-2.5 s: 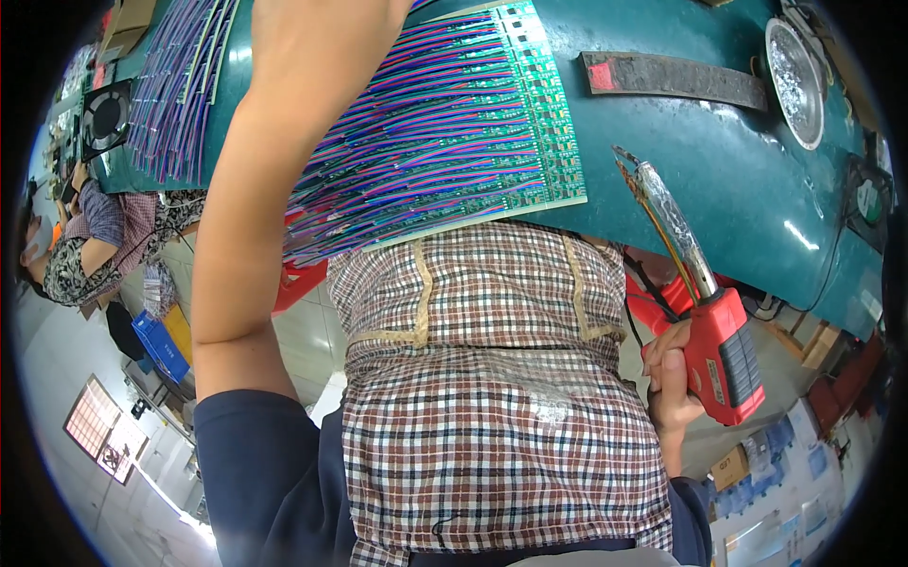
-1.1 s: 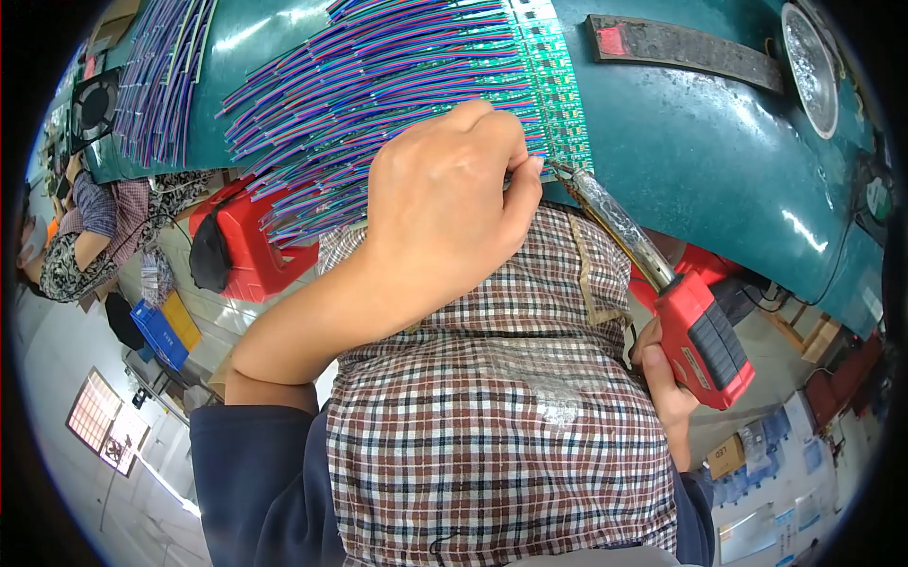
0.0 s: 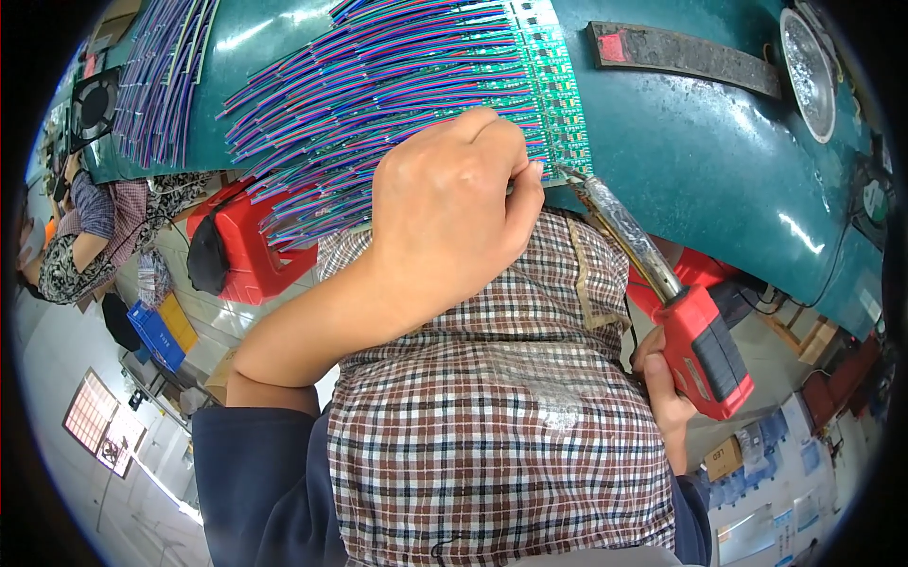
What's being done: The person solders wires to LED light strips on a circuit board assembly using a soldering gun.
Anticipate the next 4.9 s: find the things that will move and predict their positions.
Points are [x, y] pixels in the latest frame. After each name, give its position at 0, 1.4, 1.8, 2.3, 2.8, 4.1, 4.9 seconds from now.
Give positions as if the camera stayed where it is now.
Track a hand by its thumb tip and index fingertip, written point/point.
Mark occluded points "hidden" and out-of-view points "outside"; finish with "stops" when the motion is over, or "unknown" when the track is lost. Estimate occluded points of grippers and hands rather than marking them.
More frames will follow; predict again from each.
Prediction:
red soldering gun: [687, 312] [685, 321] [686, 321] [685, 320] [681, 314] [778, 287] [802, 269]
right hand: [640, 356]/[645, 349] [639, 362]/[643, 349] [632, 369]/[637, 342] [638, 364]/[641, 352] [630, 362]/[636, 346] [713, 322]/[719, 291] [736, 304]/[742, 276]

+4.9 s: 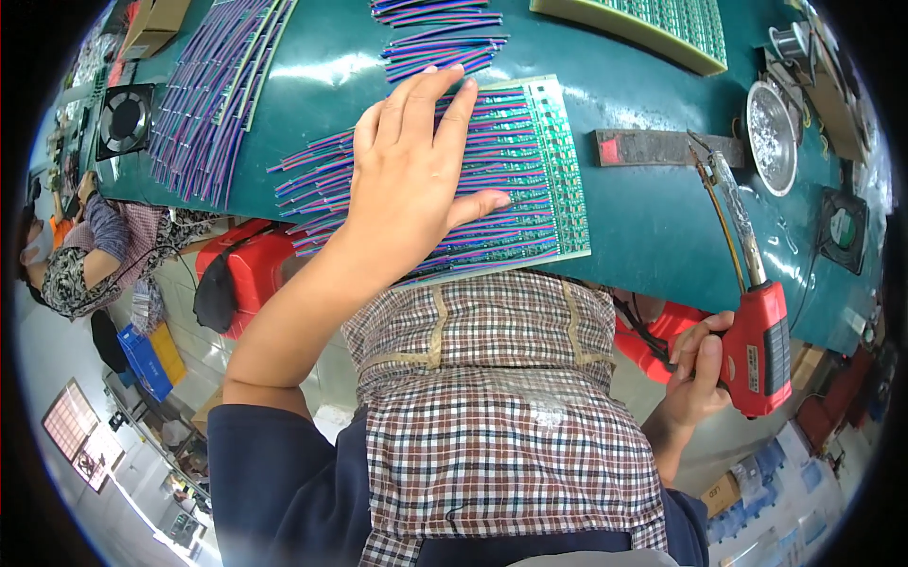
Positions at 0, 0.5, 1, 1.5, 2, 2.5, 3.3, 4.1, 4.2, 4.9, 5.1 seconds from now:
red soldering gun: [760, 302] [785, 281] [800, 270] [804, 262] [796, 281] [769, 203] [689, 103] [731, 151] [746, 163] [722, 299] [716, 289]
circuit board panel covered with wires: [465, 181] [461, 215] [270, 120] [221, 91] [186, 110] stops
green circuit board panel: [645, 17] [645, 17] [645, 17] [645, 17] outside outside [548, 181] [564, 180] stops
dark metal bar with red patch: [671, 147] [671, 147] [671, 147] [671, 147] [671, 147] [671, 147] [672, 156] [680, 166] stops
left hand: [490, 196]/[473, 90] [486, 233]/[465, 129] [208, 38]/[210, 58] [235, 29]/[207, 28] [563, 22]/outside [409, 56]/[419, 27] [481, 273]/[479, 233] [497, 116]/[476, 88] [485, 91]/[462, 69] [449, 52]/[437, 49] [444, 52]/[432, 49]
right hand: [706, 338]/[711, 315] [732, 310]/[739, 291] [751, 295]/[757, 283] [758, 292]/[764, 277] [753, 303]/[758, 291] [709, 229]/[751, 214] [646, 178]/[689, 137] [681, 212]/[712, 176] [686, 218]/[721, 186] [615, 372]/[665, 303] [613, 366]/[660, 297]

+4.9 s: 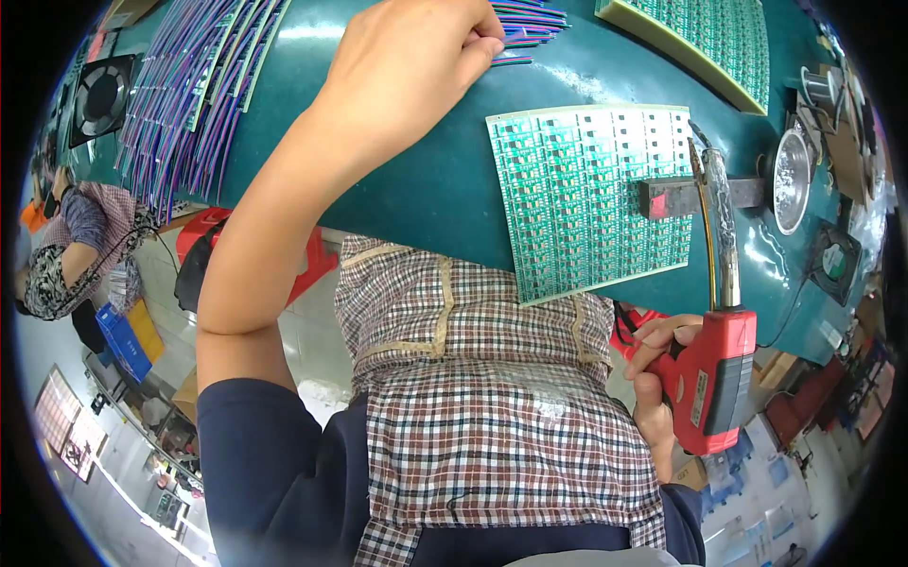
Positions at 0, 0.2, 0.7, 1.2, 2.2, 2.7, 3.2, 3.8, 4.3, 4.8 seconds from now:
red soldering gun: [728, 329] [725, 321] [726, 305] [717, 302] [661, 268] [665, 277] [666, 279] [671, 285] [661, 287] [804, 279]
multicolored ribbon wire: hidden hidden hidden [447, 119] [444, 154] [450, 155] [452, 157] [456, 157] [448, 156] [439, 154]
left hand: [494, 40]/[479, 34] [486, 39]/[472, 32] [486, 43]/[490, 33] [474, 116]/[469, 103] [476, 135]/[452, 143] stops
right hand: [625, 385]/[676, 325] [625, 380]/[673, 320] [626, 379]/[672, 307] [633, 385]/[668, 297] [604, 329]/[613, 310] [604, 336]/[619, 319] [605, 333]/[624, 328] [607, 337]/[621, 340] [603, 340]/[620, 340] [721, 283]/[744, 264]

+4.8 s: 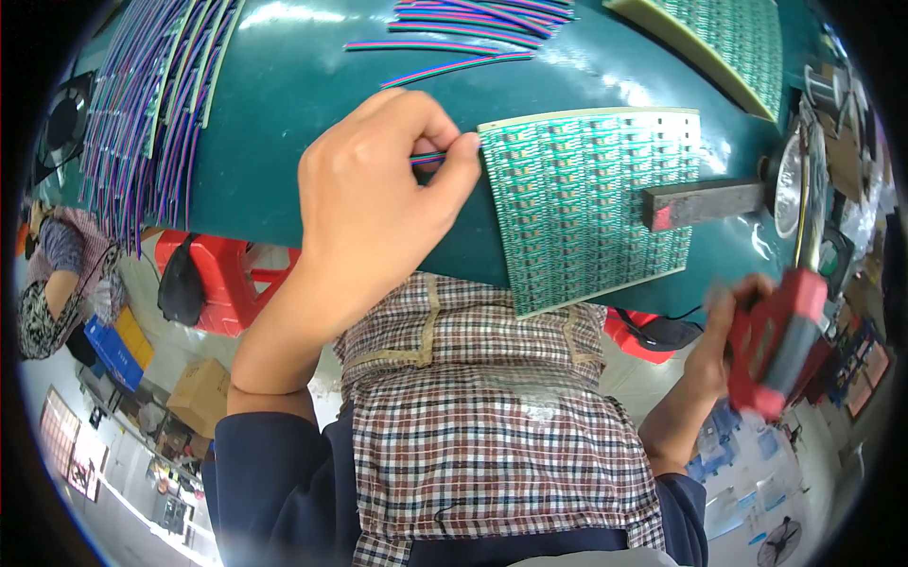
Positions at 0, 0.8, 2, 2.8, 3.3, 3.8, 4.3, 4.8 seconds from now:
red soldering gun: [797, 292] [726, 205] [752, 339] [672, 308] [649, 289] [656, 292] stops
dark metal bar with red patch: [707, 201] [696, 202] [635, 200] stops
multicolored ribbon wire: [420, 159] [470, 141] stops
left hand: [467, 142]/[438, 152] [514, 270]/[522, 206] [493, 68]/[478, 58] [462, 158]/[437, 158] [461, 153]/[433, 161] stops
right hand: [713, 289]/[738, 272] [694, 234]/[739, 217] [624, 370]/[687, 314] [608, 363]/[620, 312] [599, 338]/[602, 327] [599, 339]/[613, 335] [598, 339]/[608, 337] [598, 344]/[606, 341]

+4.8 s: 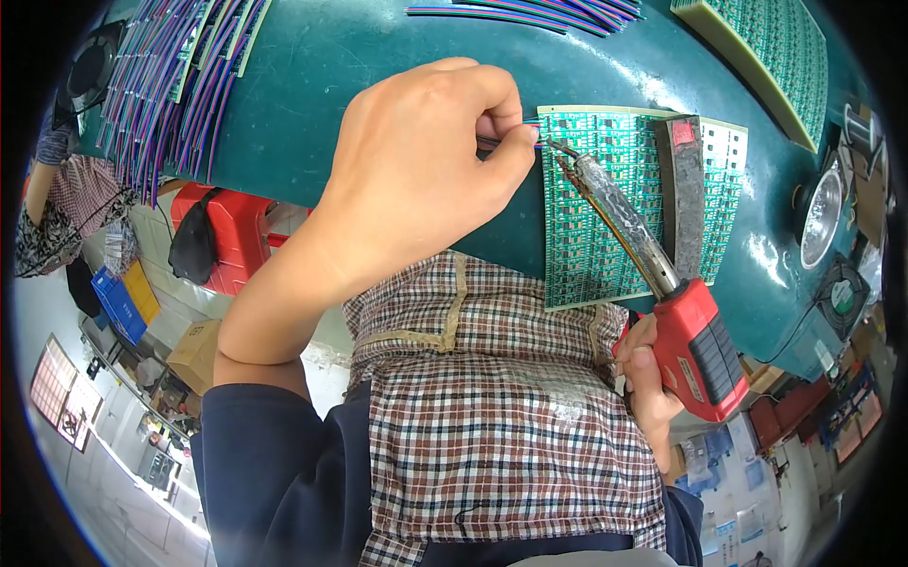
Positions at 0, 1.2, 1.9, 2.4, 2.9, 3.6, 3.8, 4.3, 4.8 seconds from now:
red soldering gun: [684, 305] [693, 313] [699, 320] [698, 327] [680, 307] [678, 310] [677, 308] [677, 312] [678, 316]
multicolored ribbon wire: [485, 145] [487, 145] [531, 136] stops
multicolored ribbon wire: hidden hidden [543, 34] [532, 150] [490, 158] stops
left hand: [522, 130]/[491, 131] [522, 130]/[488, 134] [519, 32]/[504, 19] [516, 144]/[495, 139] stops
right hand: [624, 346]/[631, 344] [632, 355]/[639, 341] [641, 361]/[641, 338] [635, 366]/[640, 339] [625, 348]/[629, 331] [620, 350]/[626, 344] stops

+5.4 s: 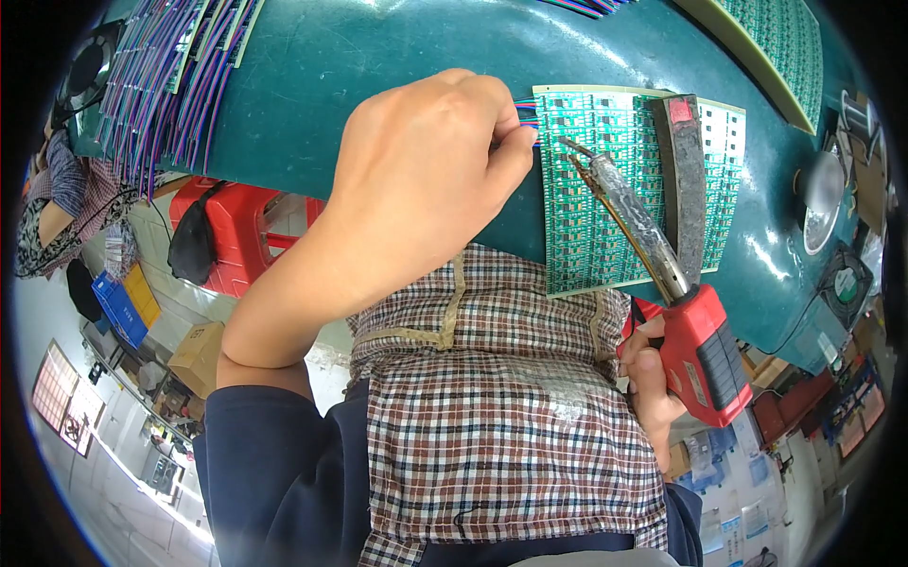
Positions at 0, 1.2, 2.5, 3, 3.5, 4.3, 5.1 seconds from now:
red soldering gun: [692, 310] [709, 320] [679, 306] [678, 309] [683, 314] [698, 317] [715, 322]
multicolored ribbon wire: [495, 145] hidden [531, 138] stops
multicolored ribbon wire: hidden [553, 125] [494, 161] [498, 162] [500, 162] [498, 161] [469, 155]
left hand: [516, 130]/[487, 127] [528, 113]/[511, 103] [521, 148]/[494, 147] [520, 148]/[494, 148] [517, 149]/[490, 145] [515, 148]/[484, 148] [533, 8]/outside
right hand: [635, 348]/[640, 328] [647, 359]/[651, 326] [626, 346]/[635, 347] [628, 348]/[630, 346] [627, 352]/[632, 349] [637, 358]/[639, 354] [652, 359]/[653, 349]

